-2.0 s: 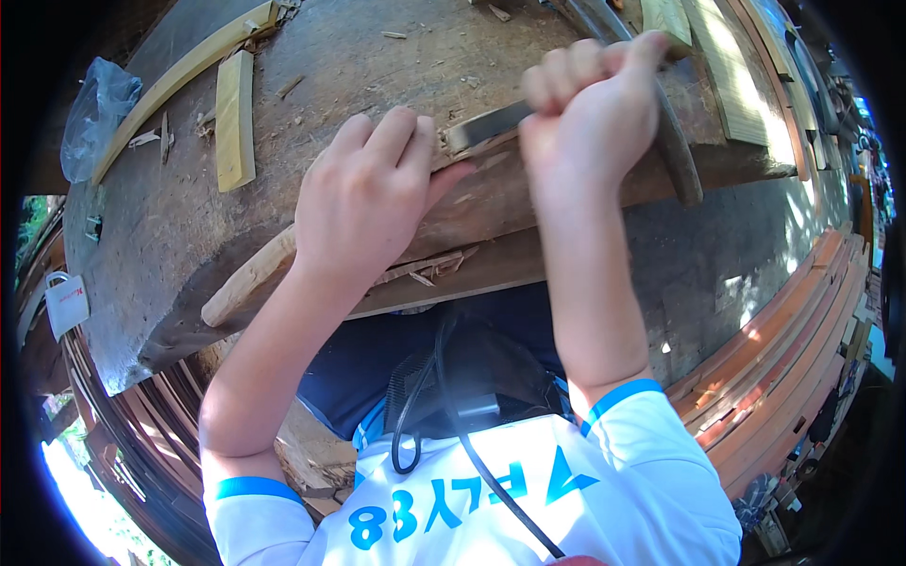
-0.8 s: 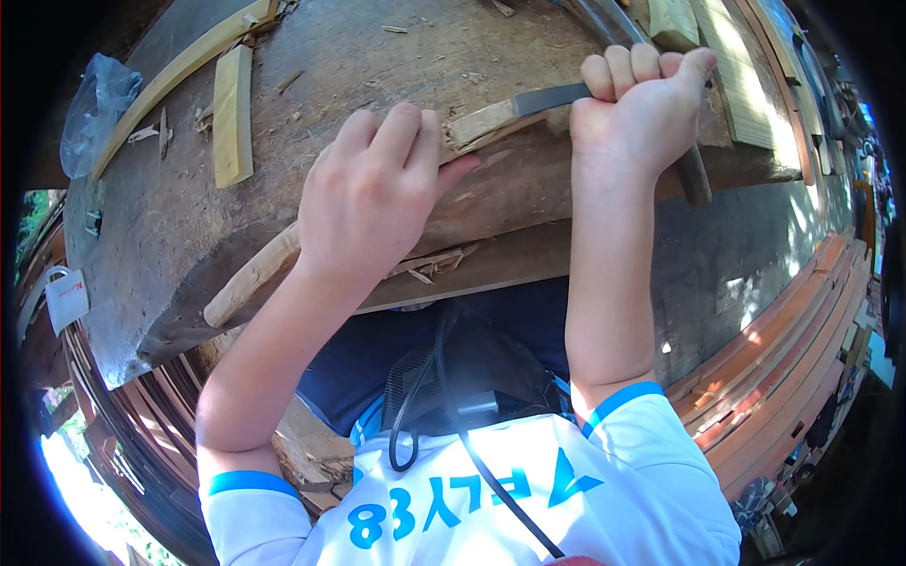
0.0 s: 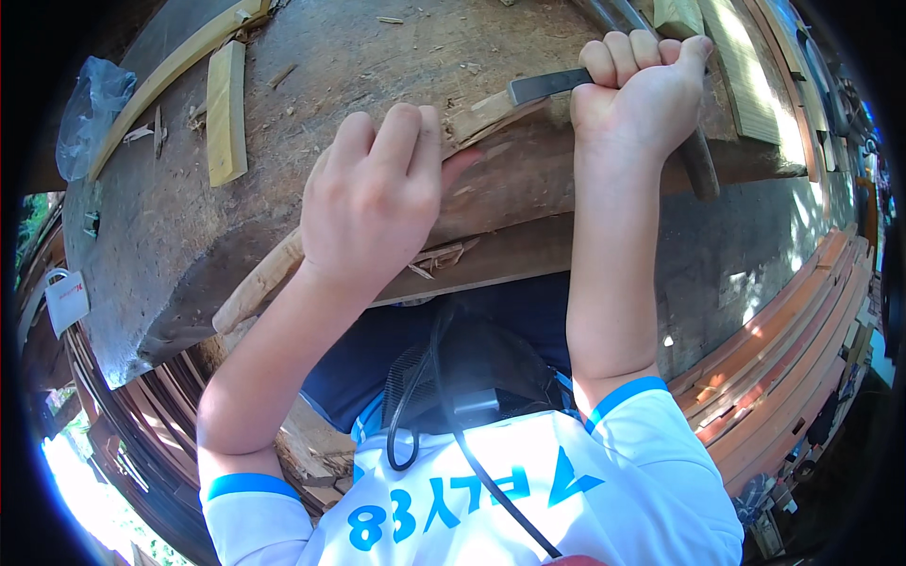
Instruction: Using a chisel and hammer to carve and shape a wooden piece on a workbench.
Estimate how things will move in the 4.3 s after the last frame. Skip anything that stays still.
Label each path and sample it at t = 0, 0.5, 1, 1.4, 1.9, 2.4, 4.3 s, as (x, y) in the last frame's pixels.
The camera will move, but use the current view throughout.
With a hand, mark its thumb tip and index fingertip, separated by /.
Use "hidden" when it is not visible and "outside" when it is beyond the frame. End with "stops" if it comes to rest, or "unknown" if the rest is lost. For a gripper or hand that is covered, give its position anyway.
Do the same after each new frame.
flat steel chisel: (575, 79) (579, 79) (599, 64) (521, 84) (514, 82) (539, 79) (605, 65)
long notched wooden stick: (449, 133) (451, 131) (448, 128) (434, 135) (431, 131) (448, 128) (434, 131)
right hand: (703, 41)/(663, 62) (714, 39)/(667, 60) (743, 48)/(697, 68) (683, 27)/(636, 60) (672, 24)/(623, 58) (677, 29)/(632, 64) (719, 44)/(680, 78)

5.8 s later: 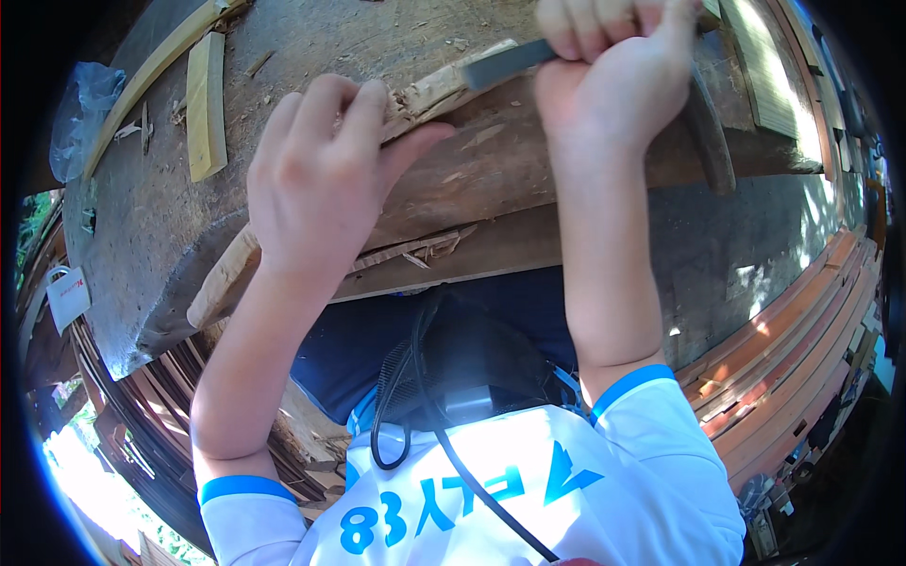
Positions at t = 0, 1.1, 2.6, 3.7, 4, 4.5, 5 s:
flat steel chisel: (541, 52) (596, 45) (523, 47) (509, 31) (520, 20) (501, 30) (531, 23)
long notched wooden stick: (394, 116) (401, 123) (385, 120) (381, 114) (375, 115) (376, 114) (389, 110)
right hand: (725, 16)/(670, 46) (636, 11)/(631, 26) (587, 4)/(568, 20) outside/(543, 6) outside outside/(534, 9) outside/(545, 3)

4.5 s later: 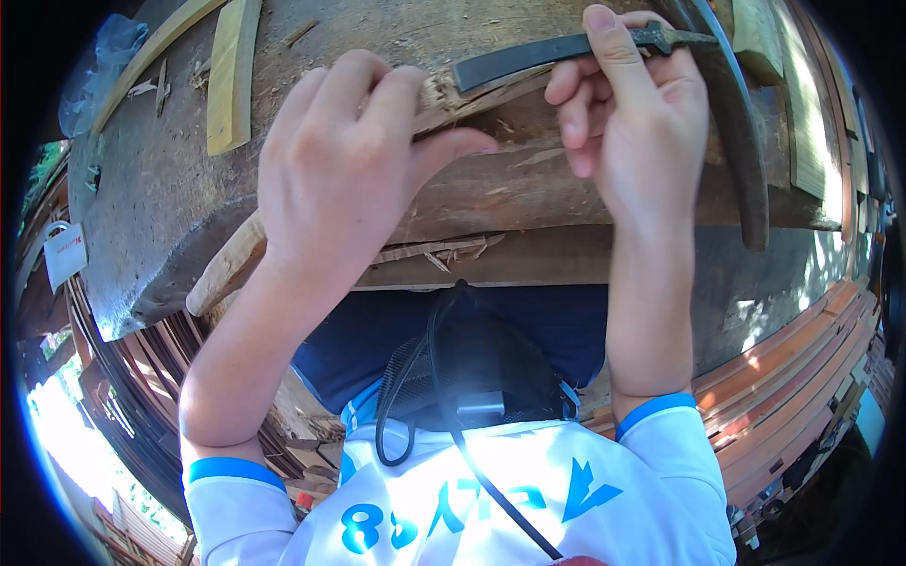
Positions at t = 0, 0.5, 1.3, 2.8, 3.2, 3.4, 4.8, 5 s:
flat steel chisel: (578, 47) (612, 47) (674, 41) (612, 47) (675, 35) (584, 47) (499, 33) (525, 5)
long notched wooden stick: (425, 109) (440, 108) (437, 103) (411, 112) (419, 106) (405, 107) (308, 182) (310, 180)
left hand: (461, 145)/(410, 87) (466, 144)/(413, 76) (462, 142)/(410, 78) (458, 151)/(400, 72) (463, 153)/(405, 70) (458, 148)/(400, 68) (436, 98)/(417, 97) (470, 83)/(451, 80)
right hand: (642, 15)/(616, 33) (662, 15)/(631, 31) (661, 34)/(623, 41) (670, 20)/(616, 20) (683, 12)/(632, 20) (645, 14)/(589, 21) outside outside

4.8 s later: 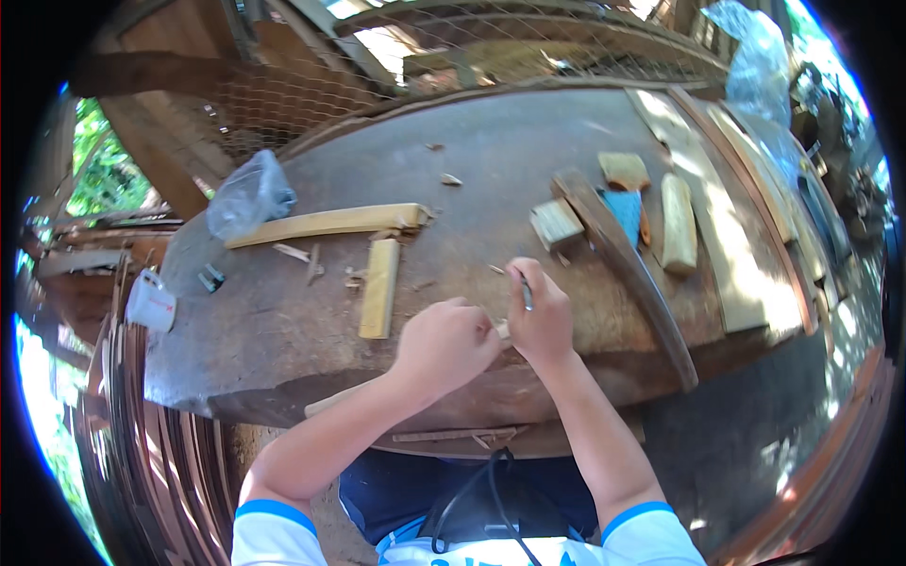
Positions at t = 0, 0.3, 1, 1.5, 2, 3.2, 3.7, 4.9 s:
flat steel chisel: (527, 293) (540, 275) (539, 270) (538, 259) (568, 258) (589, 287) (586, 289) (609, 276)
long notched wooden stick: (419, 362) (420, 362) (423, 360) (442, 352) (462, 344) (476, 338) stops
left hand: (494, 329)/(484, 327) (512, 320)/(502, 318) (503, 325)/(490, 318) (493, 323)/(485, 321) (486, 353)/(459, 343) (479, 354)/(468, 334) stops
right hand: (517, 271)/(516, 269) (524, 259)/(525, 257) (525, 256)/(527, 251) (520, 253)/(525, 246) (556, 245)/(548, 241) (601, 270)/(585, 283) (608, 264)/(590, 277) (624, 259)/(605, 271)

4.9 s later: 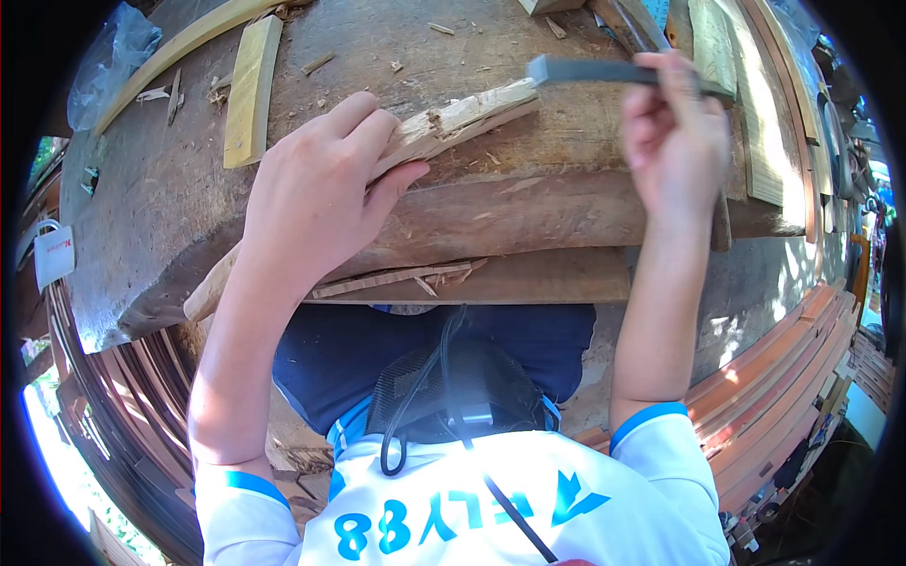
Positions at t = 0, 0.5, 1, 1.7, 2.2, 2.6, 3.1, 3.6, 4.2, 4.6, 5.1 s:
flat steel chisel: (634, 74) (595, 83) (587, 77) (662, 53) (588, 59) (640, 39) (626, 57) (568, 64) (566, 73) (655, 56) (589, 76)
long notched wooden stick: (396, 146) (392, 146) (388, 142) (391, 141) (383, 141) (389, 138) (382, 139) (377, 138) (372, 141) (385, 137) (381, 138)
left hand: (407, 167)/(385, 140) (408, 166)/(380, 141) (406, 164)/(384, 137) (404, 163)/(379, 137) (402, 164)/(367, 143) (407, 161)/(366, 146) (404, 160)/(361, 149) (401, 161)/(368, 138) stops
right hand: (665, 57)/(627, 66) (639, 50)/(602, 57) (623, 47)/(583, 53) (674, 38)/(633, 35) (637, 33)/(597, 35) (636, 28)/(601, 36) (652, 44)/(609, 45) (605, 35)/(568, 43) (612, 35)/(569, 43) (649, 37)/(602, 44) (609, 45)/(565, 59)

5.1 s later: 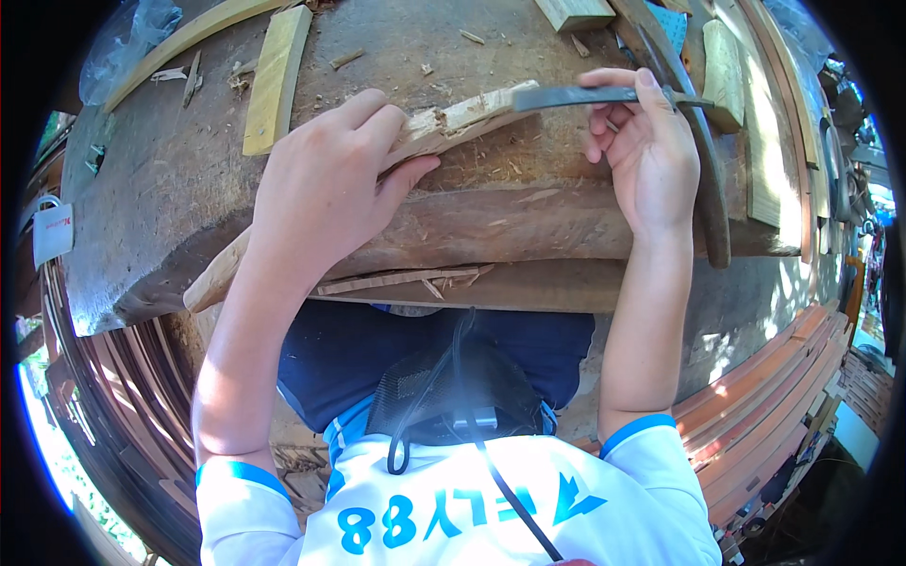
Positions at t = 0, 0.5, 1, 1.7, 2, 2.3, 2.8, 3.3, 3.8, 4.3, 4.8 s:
flat steel chisel: (609, 95) (597, 74) (575, 76) (594, 76) (601, 74) (621, 70) (570, 75) (565, 75) (652, 62) (610, 64) (556, 73)
long notched wooden stick: (403, 139) (403, 139) (414, 133) (390, 139) (395, 137) (392, 135) (383, 134) (396, 129) (389, 130) (381, 131) (372, 134)
left hand: (419, 160)/(386, 136) (421, 158)/(380, 144) (423, 158)/(383, 140) (412, 158)/(377, 136) (411, 157)/(375, 135) (407, 155)/(373, 134) (407, 153)/(368, 138) (412, 151)/(369, 135) (406, 152)/(364, 136) stops
right hand: (630, 68)/(587, 76) (640, 44)/(620, 70) (643, 47)/(625, 74) (642, 47)/(622, 65) (629, 47)/(611, 73) (649, 51)/(619, 68) (615, 53)/(580, 79) (627, 49)/(591, 66) (657, 44)/(611, 49) (654, 57)/(611, 59) (601, 51)/(554, 61)

